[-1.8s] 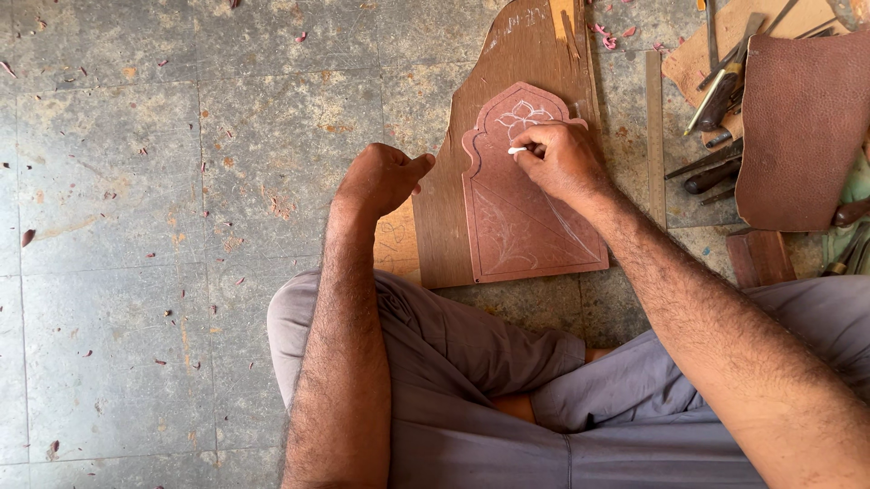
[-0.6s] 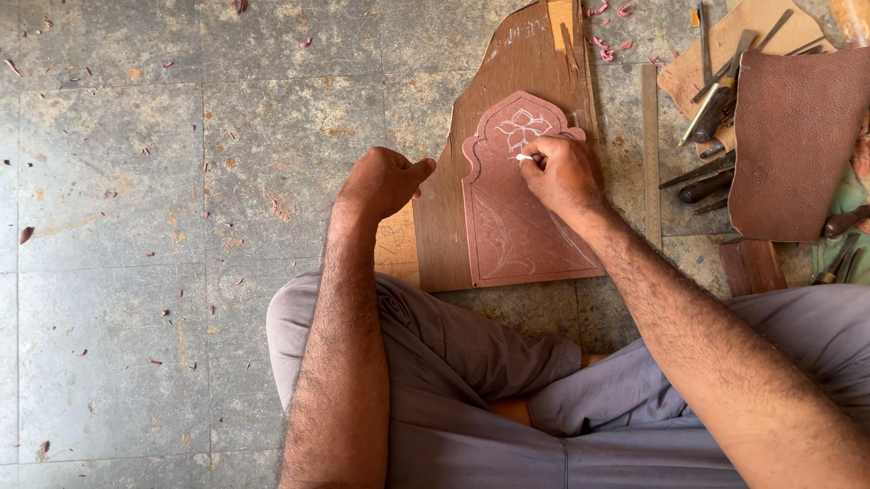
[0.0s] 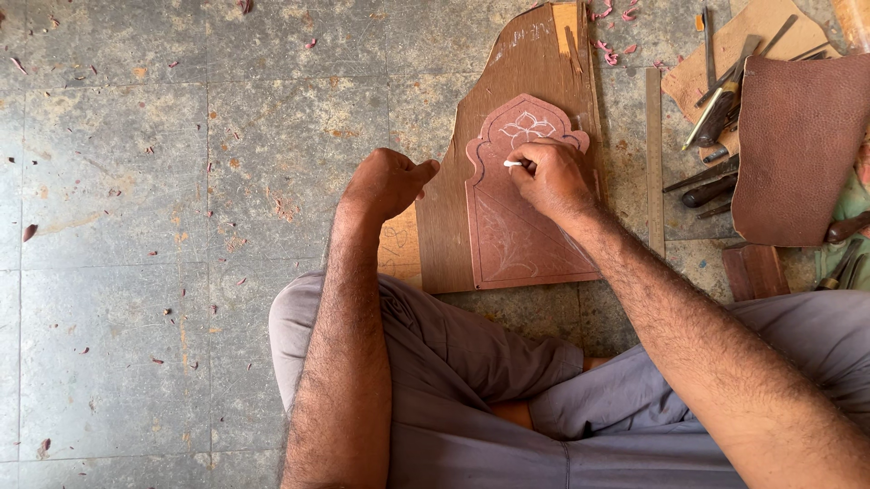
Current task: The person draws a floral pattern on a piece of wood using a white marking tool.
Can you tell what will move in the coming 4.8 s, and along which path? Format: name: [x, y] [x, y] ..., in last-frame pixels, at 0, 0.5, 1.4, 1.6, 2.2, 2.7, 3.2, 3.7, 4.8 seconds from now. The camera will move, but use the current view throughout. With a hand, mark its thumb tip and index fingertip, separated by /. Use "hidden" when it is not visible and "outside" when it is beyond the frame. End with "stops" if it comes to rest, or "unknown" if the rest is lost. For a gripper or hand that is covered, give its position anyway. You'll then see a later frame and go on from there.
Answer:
small white chalk stick: [514, 163] [537, 175] [526, 159] [520, 160] [533, 170] [551, 194] [545, 171] [554, 194] [547, 185]
right hand: [513, 169]/[513, 166] [536, 183]/[538, 178] [527, 162]/[529, 160] [518, 165]/[519, 164] [533, 175]/[536, 174] [550, 203]/[554, 200] [545, 176]/[546, 175] [553, 200]/[555, 199] [546, 192]/[548, 189]

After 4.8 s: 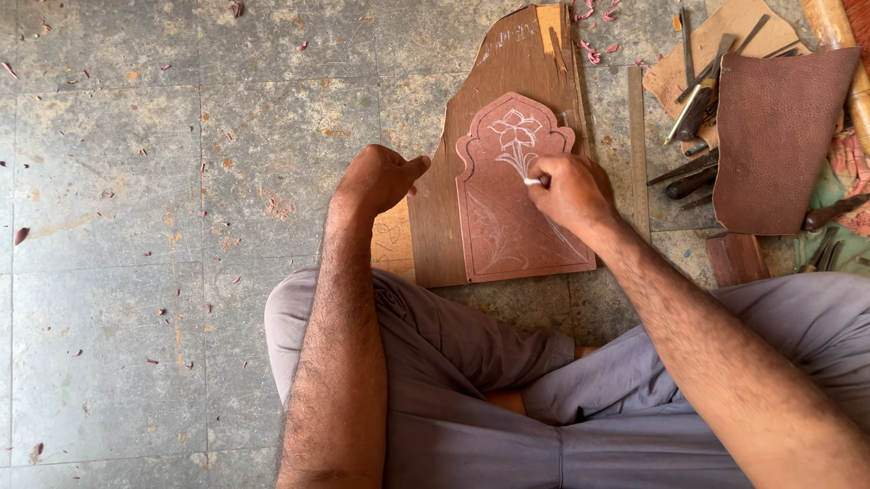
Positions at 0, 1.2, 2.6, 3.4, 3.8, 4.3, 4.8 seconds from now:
small white chalk stick: [533, 181] [604, 188] [597, 207] [627, 203] [613, 195] [614, 196] [549, 208]
left hand: [426, 161]/[410, 189] [462, 205]/[436, 228] [726, 419]/[724, 399] [692, 438]/[705, 423] [661, 484]/[690, 484] [487, 192]/[472, 191] [382, 135]/[381, 142]
right hand: [532, 188]/[534, 185] [603, 193]/[605, 188] [600, 212]/[600, 205] [625, 209]/[626, 200] [620, 201]/[619, 196] [613, 200]/[613, 194] [551, 213]/[550, 205]

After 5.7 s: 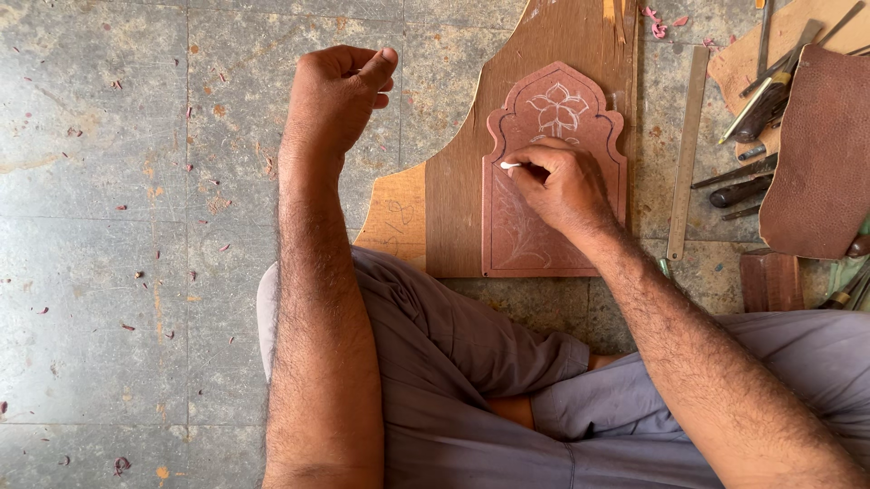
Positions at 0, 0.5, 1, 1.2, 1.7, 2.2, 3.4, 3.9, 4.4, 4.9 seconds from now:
small white chalk stick: [511, 164] [524, 160] [554, 171] [561, 176] [576, 196] [566, 200] [515, 190] [529, 185] [521, 172] [515, 172]
right hand: [510, 170]/[511, 163] [528, 168]/[526, 160] [561, 180]/[561, 173] [568, 186]/[567, 177] [581, 206]/[583, 198] [568, 206]/[570, 197] [517, 191]/[525, 157] [531, 191]/[545, 153] [528, 181]/[524, 167] [523, 181]/[517, 169]

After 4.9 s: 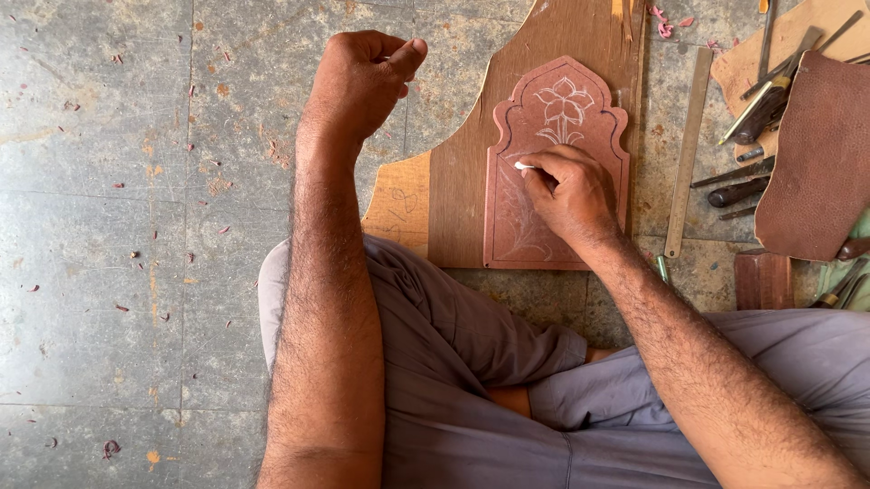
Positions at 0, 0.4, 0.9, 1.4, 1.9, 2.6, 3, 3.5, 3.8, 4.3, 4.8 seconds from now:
small white chalk stick: [523, 166] [548, 167] [570, 186] [587, 215] [525, 165] [529, 164] [523, 169] [526, 163] [529, 158] [528, 165] [546, 163]
right hand: [531, 175]/[526, 163] [552, 177]/[553, 169] [574, 196]/[576, 188] [592, 224]/[594, 215] [529, 173]/[526, 161] [532, 172]/[532, 162] [525, 173]/[526, 166] [530, 169]/[528, 162] [533, 165]/[532, 157] [531, 171]/[530, 163] [550, 173]/[551, 165]

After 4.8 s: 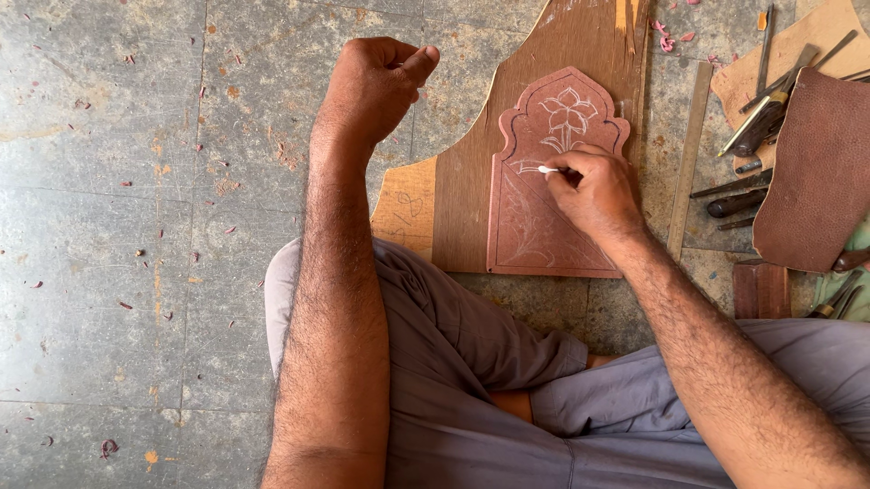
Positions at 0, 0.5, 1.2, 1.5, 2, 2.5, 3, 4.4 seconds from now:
small white chalk stick: [548, 168] [546, 170] [553, 175] [527, 172] [536, 160] [543, 164] [549, 157] [572, 168]
right hand: [552, 177]/[552, 170] [550, 180]/[552, 171] [558, 186]/[557, 178] [530, 175]/[530, 169] [543, 168]/[541, 159] [548, 172]/[548, 164] [553, 166]/[556, 156] [577, 176]/[576, 167]

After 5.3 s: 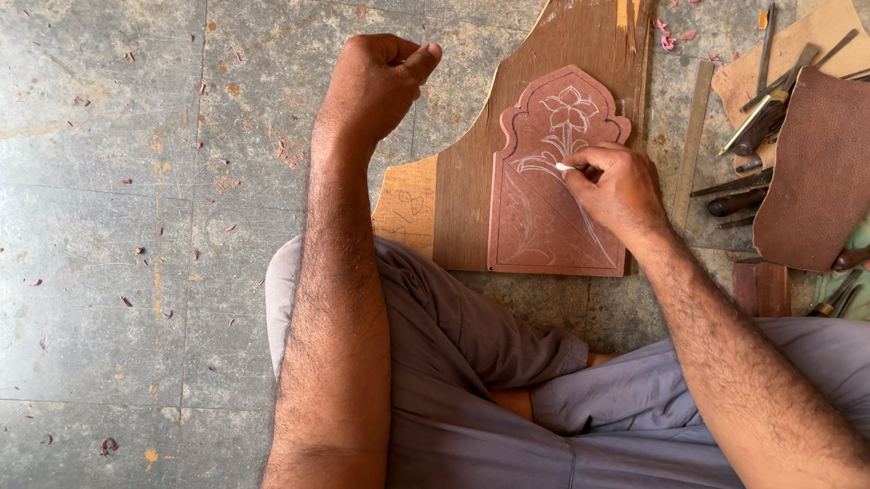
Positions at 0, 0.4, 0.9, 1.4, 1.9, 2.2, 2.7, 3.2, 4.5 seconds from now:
small white chalk stick: [564, 167] [568, 160] [569, 166] [569, 169] [548, 154] [553, 157] [553, 148] [565, 163] [570, 159]
right hand: [569, 176]/[570, 169] [572, 170]/[573, 158] [575, 177]/[576, 167] [575, 178]/[573, 165] [551, 161]/[553, 155] [556, 165]/[557, 159] [555, 158]/[558, 152] [569, 174]/[571, 166] [572, 169]/[575, 161]

